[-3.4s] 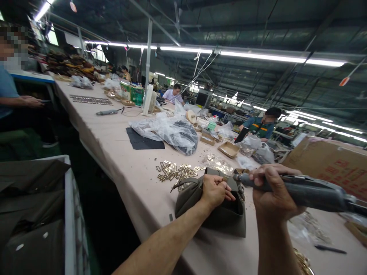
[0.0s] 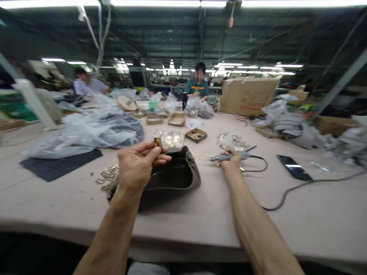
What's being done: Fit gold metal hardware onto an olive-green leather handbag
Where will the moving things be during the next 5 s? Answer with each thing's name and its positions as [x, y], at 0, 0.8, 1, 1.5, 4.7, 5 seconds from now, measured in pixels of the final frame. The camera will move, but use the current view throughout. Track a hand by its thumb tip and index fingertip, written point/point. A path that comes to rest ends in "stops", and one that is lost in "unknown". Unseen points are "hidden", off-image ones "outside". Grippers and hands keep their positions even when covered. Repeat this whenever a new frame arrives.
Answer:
olive-green leather handbag: [169, 179] [159, 187] [165, 185] [166, 184] hidden hidden
small gold metal clasp: [158, 143] [149, 150] [151, 149] [157, 153] hidden hidden
left hand: [163, 148]/[160, 144] [157, 154]/[156, 151] [160, 153]/[158, 152] [164, 156]/[163, 155] unknown
right hand: [230, 145]/[226, 147] [228, 146]/[230, 149] [231, 147]/[233, 149] [235, 148]/[239, 151] unknown

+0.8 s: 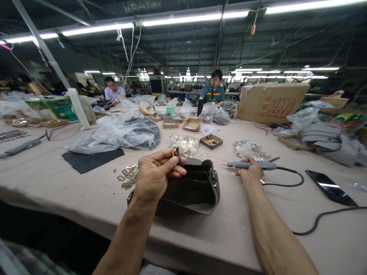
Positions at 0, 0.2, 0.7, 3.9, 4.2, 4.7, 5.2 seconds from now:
gray corded electric screwdriver: [252, 165] [255, 166] [261, 167] hidden hidden hidden [256, 167]
small gold metal clasp: [176, 154] [177, 153] [181, 157] hidden hidden hidden [185, 161]
right hand: [251, 156]/[253, 159] [254, 157]/[256, 160] [258, 159]/[263, 162] unknown

